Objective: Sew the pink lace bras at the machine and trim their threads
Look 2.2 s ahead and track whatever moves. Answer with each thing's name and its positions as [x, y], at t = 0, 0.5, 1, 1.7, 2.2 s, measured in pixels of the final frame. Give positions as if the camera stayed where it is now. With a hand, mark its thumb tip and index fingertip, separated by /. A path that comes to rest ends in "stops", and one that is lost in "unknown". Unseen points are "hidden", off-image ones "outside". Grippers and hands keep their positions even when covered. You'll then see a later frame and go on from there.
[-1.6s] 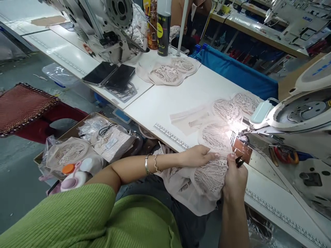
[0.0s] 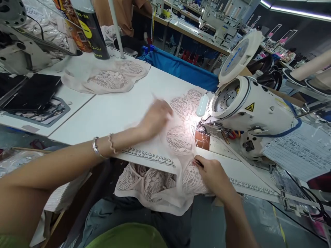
pink lace bra: [185, 156] [197, 154] [194, 156] [192, 160] [192, 160]
black thread snips: [199, 163] [209, 137] [205, 138] [201, 139] [197, 141]
left hand: [167, 117]/[172, 116] [194, 150]/[196, 148] [193, 154]/[203, 150] [193, 148]/[196, 135] [194, 147]/[197, 134]
right hand: [195, 161]/[194, 167] [206, 137]/[203, 136] [201, 132]/[200, 134] [201, 137]/[199, 139] [200, 138]/[196, 133]

